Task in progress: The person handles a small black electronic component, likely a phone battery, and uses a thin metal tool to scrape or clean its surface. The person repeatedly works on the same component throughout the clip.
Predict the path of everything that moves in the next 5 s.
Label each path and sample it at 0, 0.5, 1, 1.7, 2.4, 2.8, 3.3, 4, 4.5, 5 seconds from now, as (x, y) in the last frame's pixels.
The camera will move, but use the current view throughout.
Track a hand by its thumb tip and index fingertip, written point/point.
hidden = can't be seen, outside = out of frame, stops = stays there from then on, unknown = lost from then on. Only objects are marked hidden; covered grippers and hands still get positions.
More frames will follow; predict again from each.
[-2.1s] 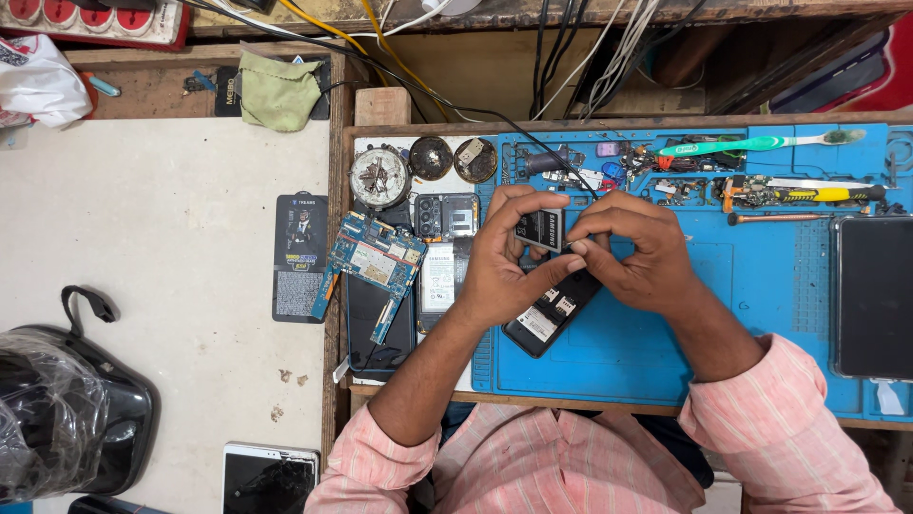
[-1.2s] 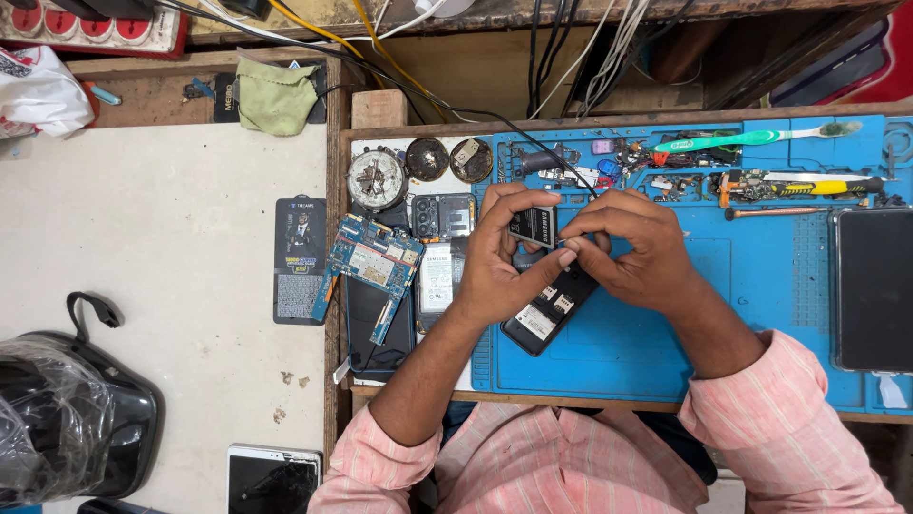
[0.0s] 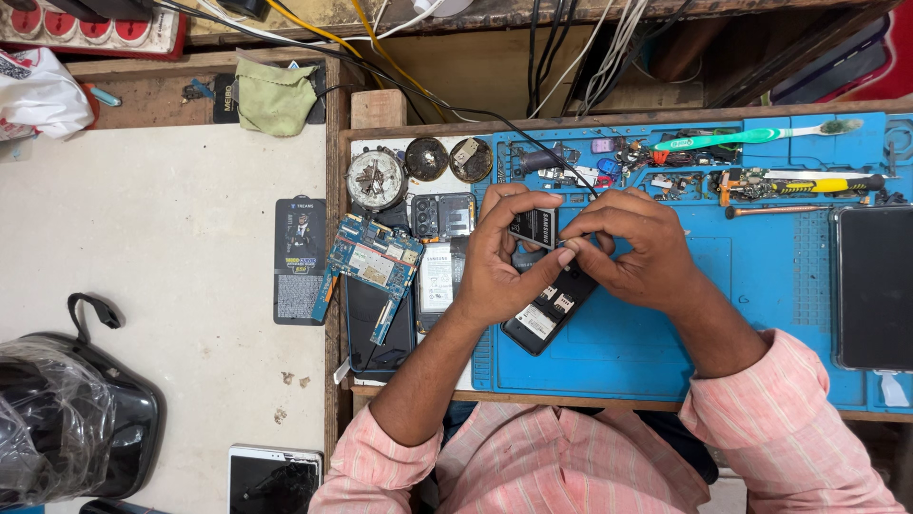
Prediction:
thin black cable with metal tips: (549, 151) (548, 152) (547, 151) (546, 151) (547, 153) (544, 147) (522, 148) (500, 137) (502, 139) (507, 142)
left hand: (569, 253)/(555, 203) (562, 250)/(558, 205) (560, 252)/(557, 206) (563, 255)/(562, 208) (565, 255)/(563, 210) (568, 254)/(567, 215) (551, 258)/(540, 215) (541, 259)/(515, 210) (539, 260)/(518, 209) (549, 259)/(523, 203)
right hand: (563, 251)/(570, 236) (563, 249)/(568, 233) (567, 246)/(572, 232) (569, 243)/(569, 234) (563, 249)/(567, 240) (570, 255)/(572, 244) (570, 245)/(569, 225) (550, 253)/(547, 209) (547, 256)/(541, 210) (543, 256)/(537, 209)

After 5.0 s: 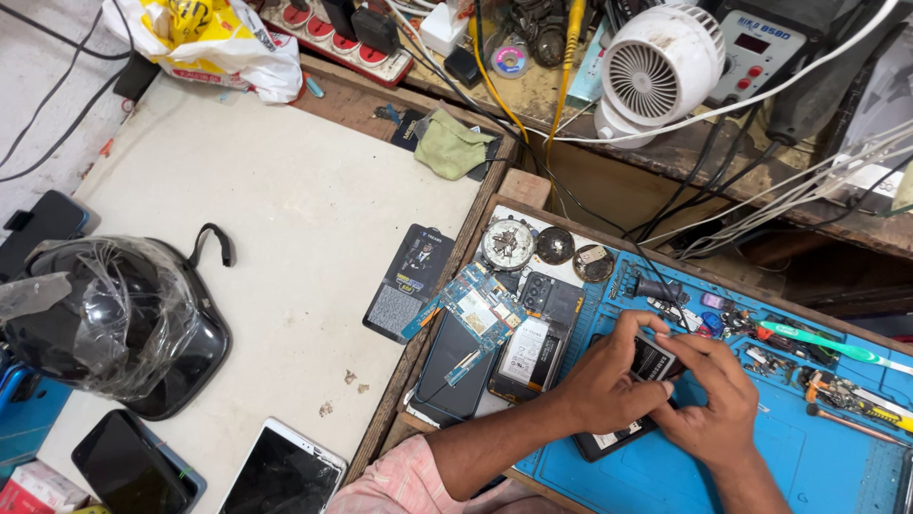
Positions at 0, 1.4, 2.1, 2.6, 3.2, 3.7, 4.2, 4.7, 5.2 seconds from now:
thin black cable with metal tips: (656, 273) (665, 278) (665, 280) (665, 281) (666, 281) (672, 285) stops
left hand: (664, 386)/(653, 328) (664, 387)/(660, 328) (665, 389)/(663, 329) (665, 390)/(663, 330) (670, 390)/(667, 331) stops

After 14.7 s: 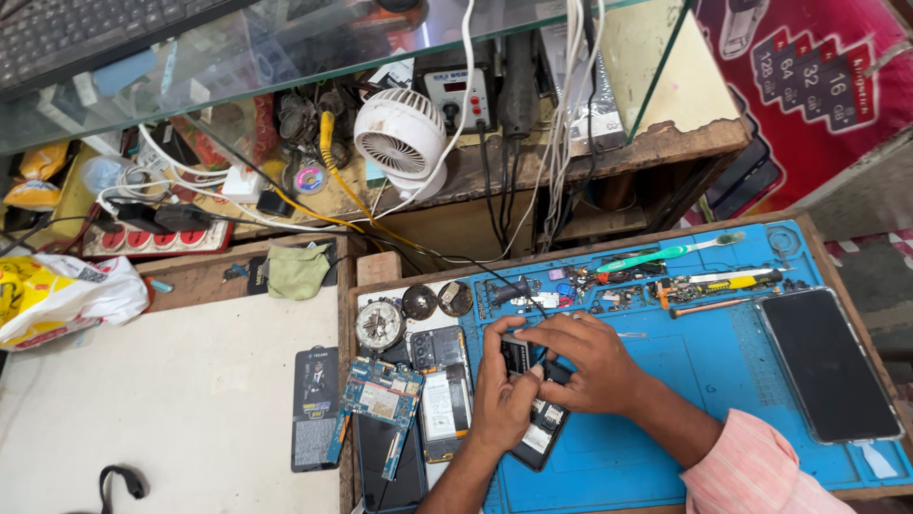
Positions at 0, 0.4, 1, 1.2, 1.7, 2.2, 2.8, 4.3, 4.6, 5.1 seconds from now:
right hand: (538, 382)/(523, 334) (539, 380)/(523, 332) (540, 382)/(524, 333) (534, 385)/(523, 333) (534, 368)/(531, 353) (535, 367)/(531, 354) (536, 364)/(532, 359) (543, 378)/(539, 369) stops

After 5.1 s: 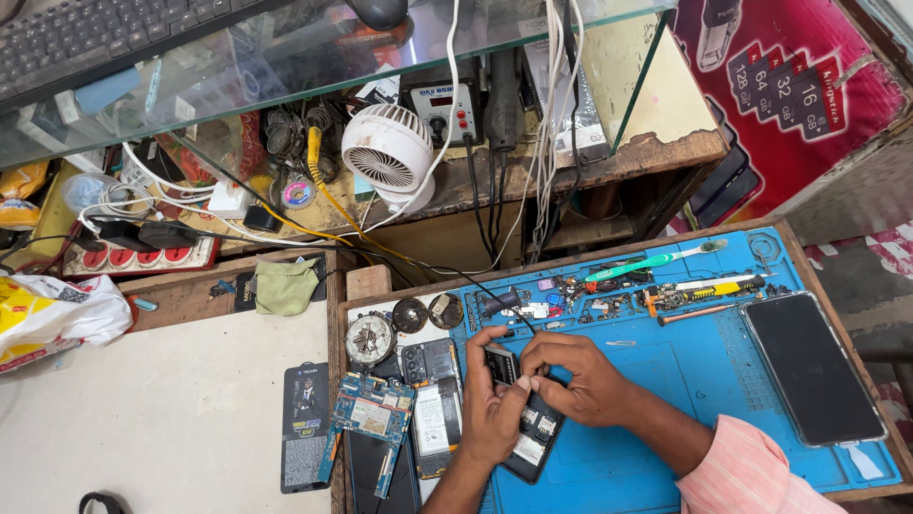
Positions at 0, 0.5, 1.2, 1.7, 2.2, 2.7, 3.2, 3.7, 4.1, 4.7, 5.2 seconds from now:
right hand: (533, 384)/(530, 379) (533, 386)/(530, 379) (529, 399)/(511, 340) (529, 393)/(505, 345) stops

